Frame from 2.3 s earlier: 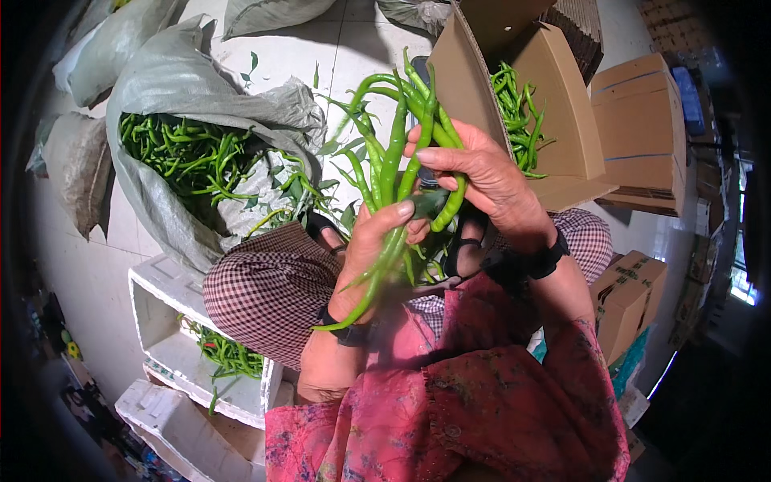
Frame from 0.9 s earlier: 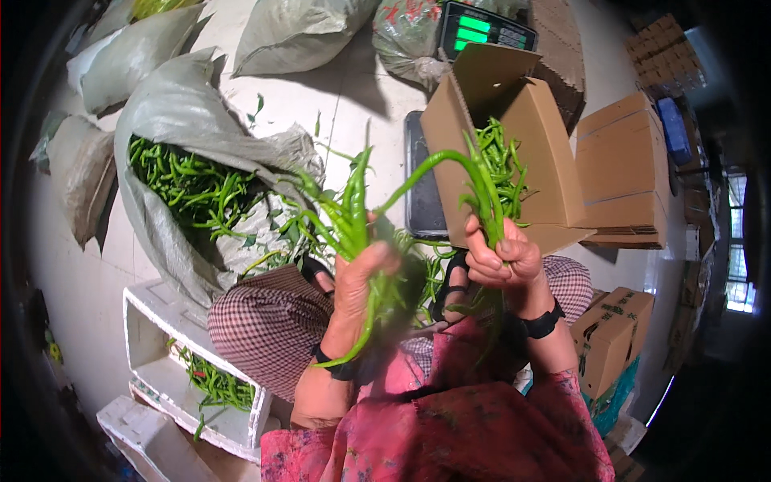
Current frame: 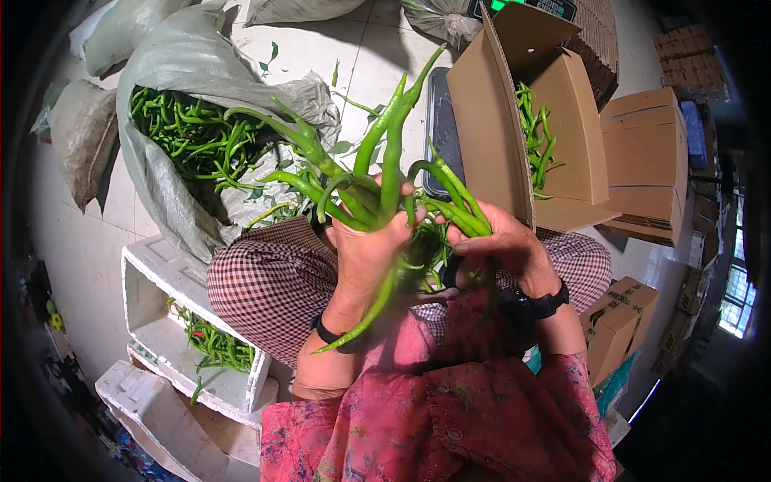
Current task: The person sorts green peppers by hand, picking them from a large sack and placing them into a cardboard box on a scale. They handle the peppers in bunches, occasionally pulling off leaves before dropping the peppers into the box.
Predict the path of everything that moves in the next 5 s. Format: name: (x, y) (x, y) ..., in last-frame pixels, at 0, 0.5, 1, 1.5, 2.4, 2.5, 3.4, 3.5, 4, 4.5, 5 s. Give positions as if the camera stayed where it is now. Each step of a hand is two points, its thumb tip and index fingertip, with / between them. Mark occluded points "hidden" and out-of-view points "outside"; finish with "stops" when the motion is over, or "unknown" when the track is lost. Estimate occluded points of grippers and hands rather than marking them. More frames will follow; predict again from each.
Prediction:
bunch of green peppers: (367, 193) (326, 187) (368, 186) (393, 196) (479, 142) (478, 149) (424, 205) (420, 202) (426, 201) (409, 210) (411, 202)
small bunch of green peppers: (464, 207) (486, 212) (626, 164) hidden hidden hidden hidden hidden hidden hidden hidden
left hand: (414, 214)/(394, 179) (361, 185)/(352, 170) (404, 186)/(400, 172) (438, 224)/(435, 188) (391, 231)/(376, 207) (384, 214)/(384, 197) (444, 222)/(421, 178) (437, 219)/(425, 183) (431, 210)/(418, 180) (436, 211)/(433, 190) (428, 203)/(432, 186)
right hand: (457, 240)/(439, 217) (487, 240)/(452, 199) (631, 117)/(613, 102) (440, 184)/(421, 181) (517, 104)/(492, 98) (505, 118)/(481, 113) (436, 200)/(417, 182) (443, 205)/(421, 181) (459, 202)/(433, 167) (435, 196)/(413, 184) (448, 189)/(422, 181)

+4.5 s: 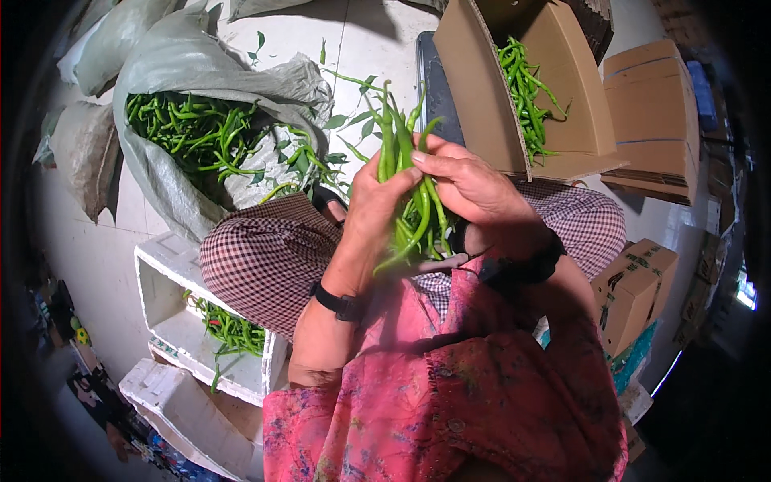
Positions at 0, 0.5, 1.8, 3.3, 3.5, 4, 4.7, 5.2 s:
bunch of green peppers: (404, 175) (405, 166) (517, 66) hidden hidden hidden hidden hidden
left hand: (421, 168)/(418, 148) (412, 161)/(417, 144) (238, 187)/(239, 175) (269, 218)/(248, 215) (314, 184)/(292, 169) (343, 171)/(322, 150) (319, 167)/(314, 151) (351, 173)/(355, 159)
right hand: (417, 152)/(394, 143) (430, 143)/(404, 139) (522, 36)/(526, 43) (352, 184)/(356, 186) (365, 176)/(367, 178) (364, 165)/(363, 165) (373, 180)/(374, 169) (426, 125)/(423, 130)

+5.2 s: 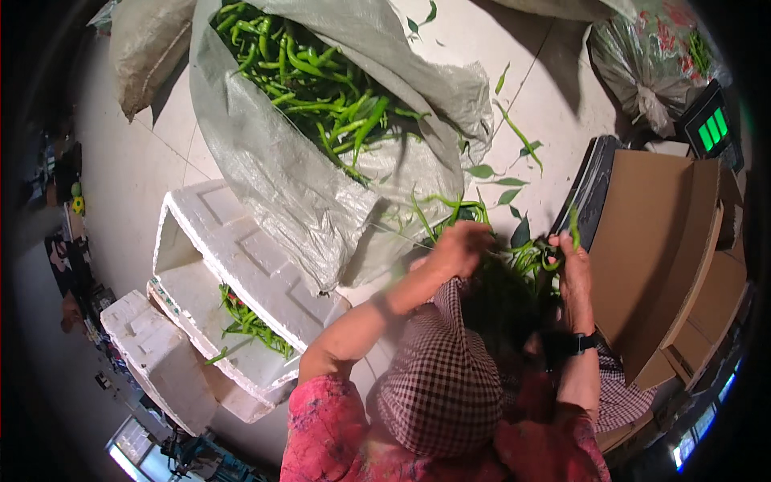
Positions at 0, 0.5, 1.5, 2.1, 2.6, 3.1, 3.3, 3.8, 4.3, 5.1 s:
large open woven sack of peppers: (328, 108) (323, 92) (336, 101) stops
bunch of long green peppers: hidden hidden hidden hidden (259, 125) (255, 124) (259, 123) (235, 176) (253, 225) (215, 369)
single green pepper: hidden (444, 123) (532, 102) (511, 159) (485, 198) (482, 215) (494, 215) (523, 220) (503, 186) (583, 230)
left hand: (474, 246)/(485, 232) (240, 154)/(214, 151) (315, 224)/(318, 190) (241, 142)/(244, 161) (277, 128)/(252, 123) (279, 125)/(252, 131) (281, 126)/(247, 133) (258, 181)/(228, 168) (230, 212)/(219, 186) (104, 370)/(87, 241)
right hand: (563, 234)/(555, 233) (446, 138)/(458, 121) (526, 115)/(525, 117) (526, 173)/(508, 181) (499, 212)/(487, 220) (494, 225)/(482, 235) (506, 230)/(492, 237) (532, 239)/(519, 244) (506, 198)/(508, 186) (576, 252)/(563, 245)

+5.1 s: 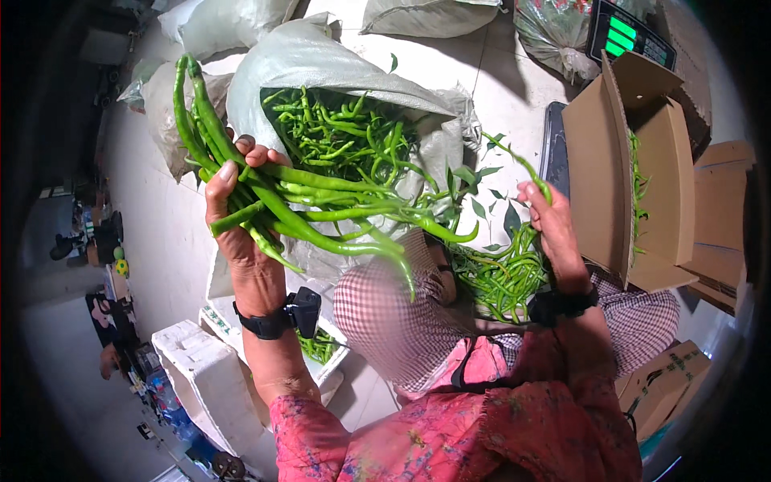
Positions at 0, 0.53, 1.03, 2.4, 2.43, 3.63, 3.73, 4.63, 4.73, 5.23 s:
bunch of long green peppers: (265, 193) (348, 242) (393, 240) (447, 249) (453, 251) (463, 265) (464, 264) (463, 275) (461, 272) (490, 272)
single green pepper: (530, 171) (476, 255) (547, 248) (577, 229) (559, 237) (560, 226) (574, 212) hidden hidden hidden
left hand: (223, 173)/(234, 138) (309, 215)/(331, 179) (358, 215)/(371, 187) (440, 221)/(444, 202) (446, 223)/(450, 205) (467, 232)/(456, 205) (465, 235)/(457, 205) (437, 250)/(453, 196) (436, 250)/(452, 196) (479, 239)/(462, 184)
right hand: (528, 189)/(520, 190) (478, 278)/(478, 253) (547, 267)/(522, 259) (562, 253)/(552, 235) (551, 257)/(540, 235) (557, 232)/(538, 229) (576, 220)/(553, 217) (548, 293)/(524, 272) (516, 318)/(493, 306) (514, 310)/(502, 289)

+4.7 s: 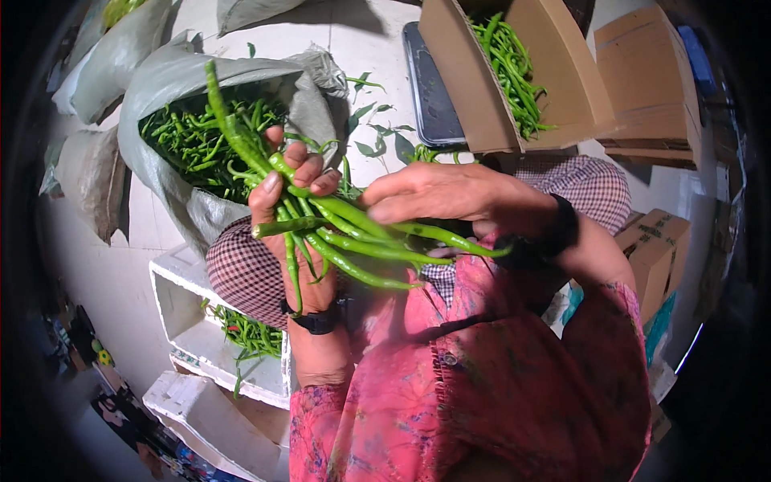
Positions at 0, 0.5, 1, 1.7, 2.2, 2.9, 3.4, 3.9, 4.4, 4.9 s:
bunch of long green peppers: (307, 199) (343, 189) (367, 183) (359, 190) (334, 187) (353, 182) (341, 182) (360, 185) (378, 177) (342, 190)
handful of long green peppers: hidden hidden hidden (450, 191) (455, 189) (418, 171) (441, 158) (460, 144) (476, 114) (477, 156)
left hand: (266, 185)/(270, 129) (311, 158)/(294, 119) (353, 158)/(340, 120) (357, 164)/(335, 120) (322, 157)/(298, 125) (355, 158)/(337, 123) (351, 160)/(330, 134) (385, 168)/(367, 127) (408, 190)/(389, 145) (348, 159)/(335, 115)
right hand: (376, 223)/(369, 225) (380, 217)/(370, 203) (399, 180)/(399, 176) (408, 187)/(398, 161) (423, 191)/(400, 177) (372, 169)/(374, 163) (410, 141)/(404, 136) (433, 107)/(428, 116) (429, 100)/(424, 117) (437, 165)/(437, 175)

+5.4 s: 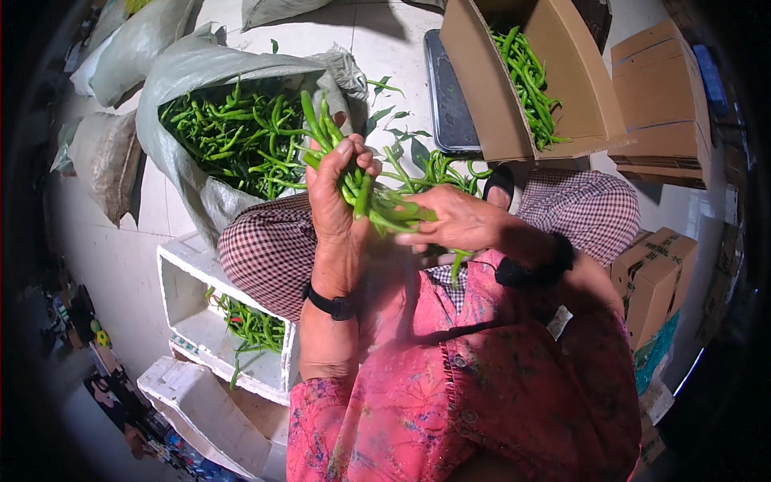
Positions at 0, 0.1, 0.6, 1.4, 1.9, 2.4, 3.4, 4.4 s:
bunch of long green peppers: (355, 187) (351, 188) (357, 167) (185, 312) hidden hidden hidden hidden
handful of long green peppers: (434, 219) (443, 225) (475, 216) (471, 174) (426, 205) (486, 182) (432, 179) (450, 176)
left hand: (340, 147)/(335, 119) (324, 145)/(327, 120) (329, 136)/(340, 118) (199, 319)/(190, 310) (302, 257)/(273, 207) (379, 146)/(382, 126) (441, 197)/(457, 186) (408, 161)/(459, 167)
right hand: (404, 253)/(406, 236) (428, 252)/(429, 239) (512, 259)/(507, 243) (469, 215)/(464, 197) (423, 239)/(412, 209) (473, 132)/(442, 135) (443, 165)/(408, 155) (441, 141)/(428, 165)

